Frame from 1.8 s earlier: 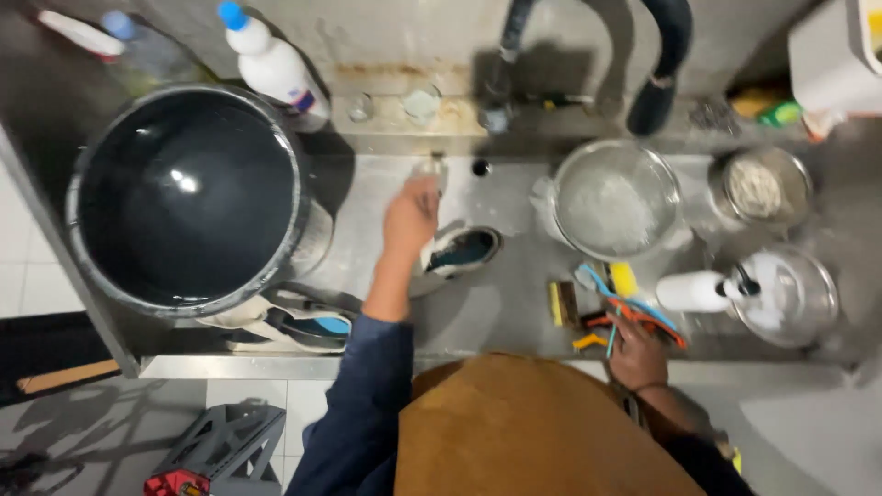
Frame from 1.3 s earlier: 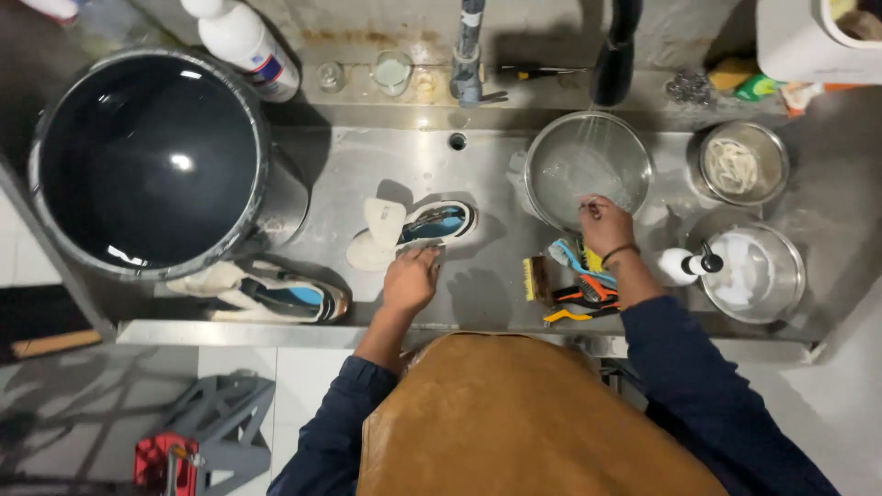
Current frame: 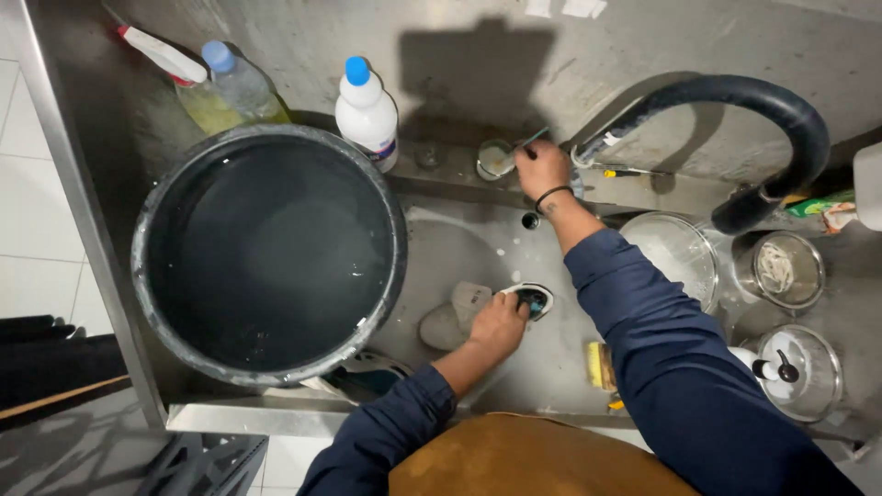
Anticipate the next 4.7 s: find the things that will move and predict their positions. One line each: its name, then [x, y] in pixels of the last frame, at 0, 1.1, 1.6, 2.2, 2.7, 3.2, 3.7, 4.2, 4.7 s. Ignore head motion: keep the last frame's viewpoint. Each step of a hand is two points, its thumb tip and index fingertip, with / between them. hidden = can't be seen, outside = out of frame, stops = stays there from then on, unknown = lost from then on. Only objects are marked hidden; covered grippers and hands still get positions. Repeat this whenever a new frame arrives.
white sneaker with black star logo: [475, 314] [505, 296] [553, 301] [595, 341] [598, 347] [658, 390] [656, 387] [654, 385] [608, 351]
teal paintbrush with yellow bristles: [521, 147] [621, 215] [665, 280] [651, 293] [661, 300] [648, 301] [640, 301] [647, 290] [648, 298]
left hand: [519, 316]/[520, 310] [514, 302]/[513, 291] [518, 304]/[510, 292] [558, 334]/[544, 320] [561, 329]/[548, 319] [621, 352]/[602, 346] [618, 349]/[600, 346] [616, 344]/[603, 342] [572, 321]/[560, 319]
right hand: [518, 149]/[521, 153] [612, 214]/[612, 210] [666, 278]/[663, 277] [643, 296]/[634, 294] [650, 297]/[638, 304] [630, 304]/[621, 305] [626, 305]/[619, 303] [634, 294]/[624, 291] [632, 300]/[623, 303]

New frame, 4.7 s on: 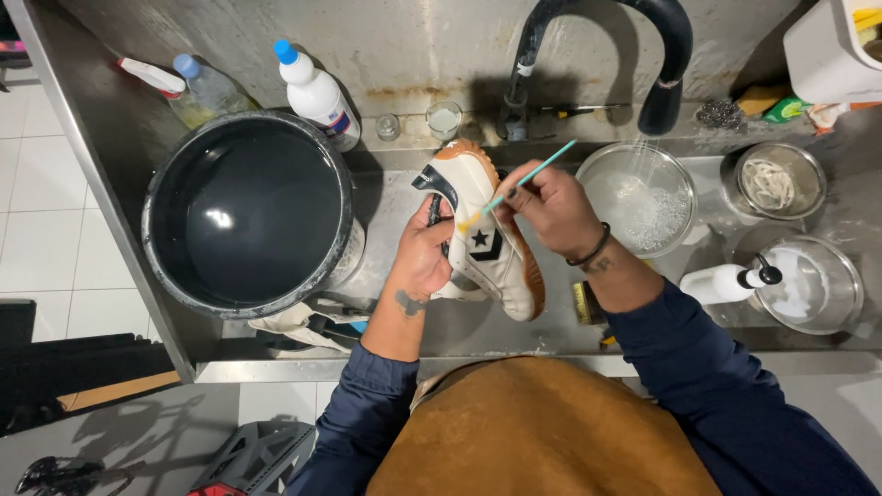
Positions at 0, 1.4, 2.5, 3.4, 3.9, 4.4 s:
teal paintbrush with yellow bristles: [517, 185] [512, 179] [500, 192] [514, 179] [525, 173] [523, 175]
right hand: [502, 188]/[498, 194] [498, 183]/[492, 189] [488, 200]/[483, 205] [496, 179]/[493, 196] [504, 175]/[499, 191] [501, 177]/[492, 199]

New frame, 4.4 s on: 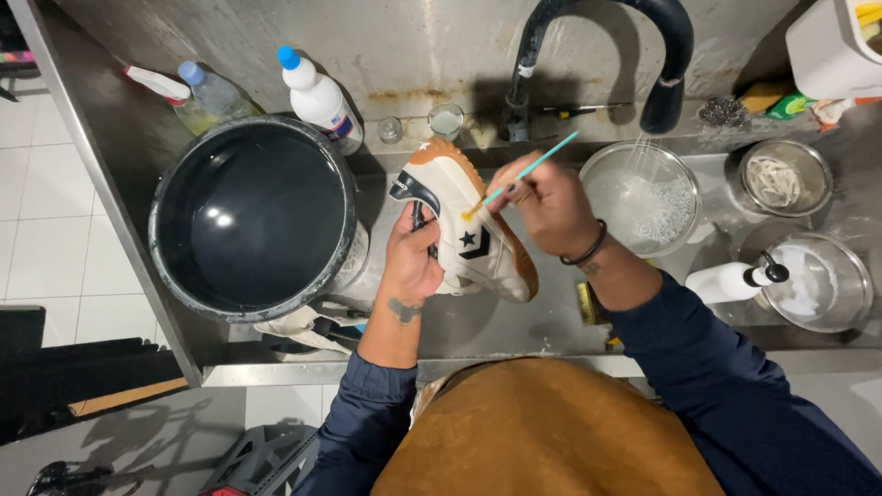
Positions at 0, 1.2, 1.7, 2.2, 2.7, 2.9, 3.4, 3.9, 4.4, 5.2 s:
teal paintbrush with yellow bristles: [521, 175] [509, 177] [501, 179] [512, 170] [516, 181] [513, 184] [501, 187] [502, 182] [504, 174] [496, 182]
left hand: [448, 218]/[433, 216] [434, 222]/[427, 211] [431, 219]/[423, 208] [430, 217]/[421, 192] [421, 216]/[414, 189] [421, 217]/[415, 189] [432, 215]/[431, 193] [433, 211]/[434, 190] stops
right hand: [499, 177]/[491, 199] [489, 179]/[485, 200] [483, 183]/[479, 202] [495, 174]/[483, 195] [488, 187]/[492, 196] [491, 193]/[494, 200] [478, 197]/[478, 211] [481, 191]/[475, 209] [477, 180]/[478, 196] [477, 190]/[475, 206]

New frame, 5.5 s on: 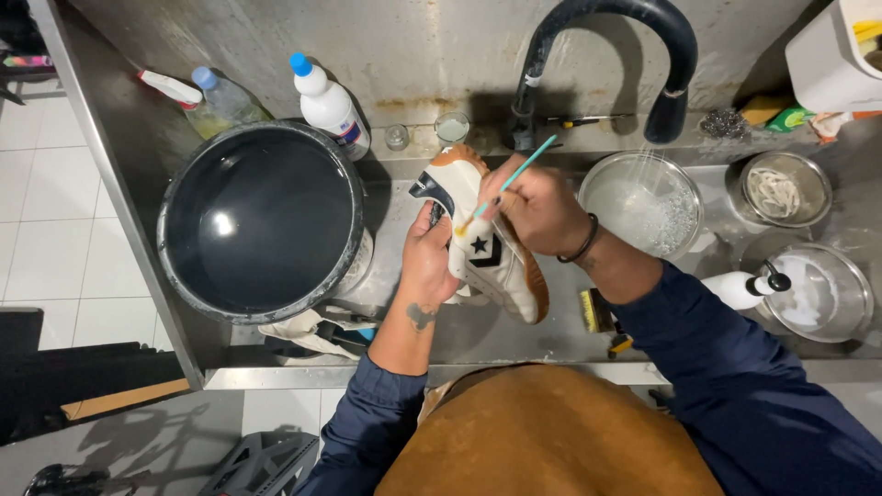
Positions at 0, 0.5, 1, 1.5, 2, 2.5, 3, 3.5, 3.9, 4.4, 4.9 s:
white sneaker with black star logo: [478, 238] [480, 240] [480, 239] [476, 239] [478, 242] [473, 238] [473, 237] [479, 242] [477, 240] [472, 237] [445, 219]
teal paintbrush with yellow bristles: [507, 183] [498, 196] [502, 181] [499, 184] [497, 192] [505, 176] [497, 183] [495, 189] [495, 190] [493, 178] [546, 112]
left hand: [447, 212]/[446, 192] [450, 214]/[453, 194] [446, 214]/[437, 200] [444, 208]/[453, 195] [450, 203]/[460, 207] [442, 198]/[458, 207] [441, 203]/[457, 207] [451, 198]/[465, 208] [446, 199]/[461, 206] [441, 193]/[457, 203] [417, 194]/[422, 192]
right hand: [483, 190]/[481, 210] [474, 207]/[478, 217] [480, 189]/[480, 204] [479, 192]/[472, 209] [472, 206]/[474, 215] [481, 183]/[482, 200] [476, 193]/[474, 208] [473, 202]/[475, 215] [472, 204]/[474, 215] [472, 189]/[472, 206] [536, 106]/[537, 113]

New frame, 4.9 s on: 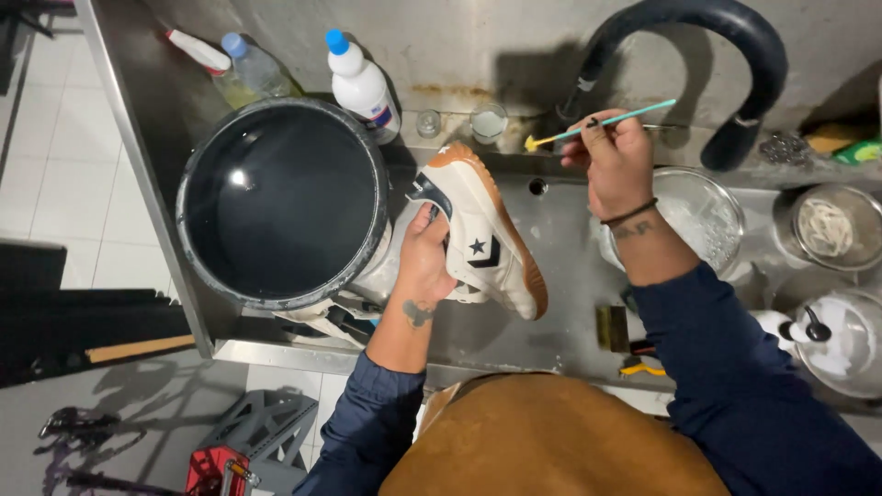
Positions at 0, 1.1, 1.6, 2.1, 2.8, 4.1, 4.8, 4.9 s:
white sneaker with black star logo: [475, 231] [473, 197] [479, 238] [483, 254] [481, 246] [476, 256] [489, 253] [486, 252]
teal paintbrush with yellow bristles: [599, 124] [556, 162] [552, 197] [587, 224] [568, 264] [565, 268] [580, 285] [594, 287]
left hand: [449, 201]/[455, 199] [453, 193]/[451, 196] [450, 225]/[454, 220] [437, 222]/[443, 214] [427, 218]/[429, 198] [416, 221]/[421, 202] [430, 219]/[438, 200] [427, 217]/[434, 197]
right hand: [589, 117]/[589, 124] [545, 162]/[543, 166] [535, 198]/[538, 206] [567, 224]/[569, 236] [549, 265]/[547, 283] [533, 274]/[538, 286] [547, 284]/[553, 293] [564, 285]/[568, 295]

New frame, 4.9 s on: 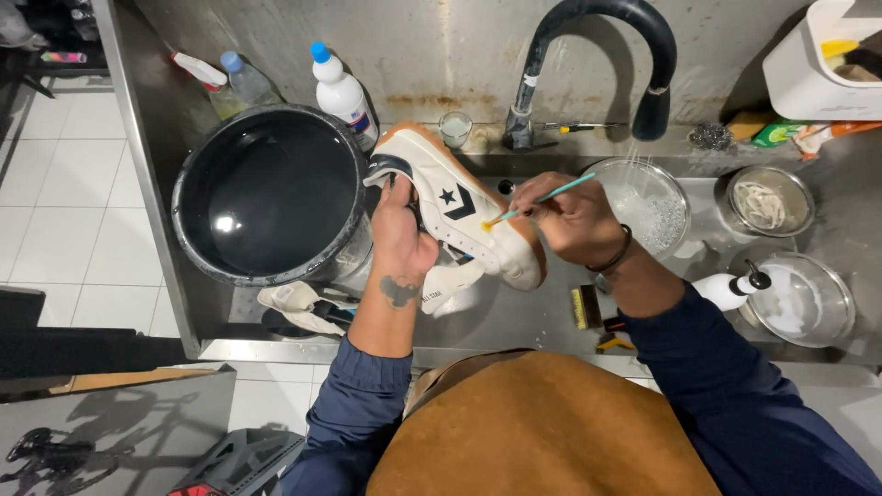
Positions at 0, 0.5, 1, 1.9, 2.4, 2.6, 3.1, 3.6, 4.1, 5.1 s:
white sneaker with black star logo: [453, 207] [453, 204] [451, 206] [455, 205] [460, 210] [459, 210] [467, 213] [470, 216] stops
teal paintbrush with yellow bristles: [539, 200] [540, 209] [537, 209] [550, 198] [558, 187] [555, 185] [541, 174] [540, 176] [541, 176] [538, 184]
left hand: [399, 174]/[405, 161] [394, 174]/[399, 160] [391, 179]/[396, 162] [398, 183]/[403, 165] [403, 192]/[410, 169] [404, 195]/[409, 172] [416, 193]/[419, 175] [419, 192]/[424, 176] stops
right hand: [514, 201]/[519, 210] [509, 209]/[515, 216] [513, 212]/[516, 220] [520, 200]/[524, 211] [531, 189]/[533, 198] [528, 185]/[531, 191] [513, 174]/[514, 177] [512, 178]/[515, 182] [511, 177]/[513, 181] [504, 179]/[509, 194]

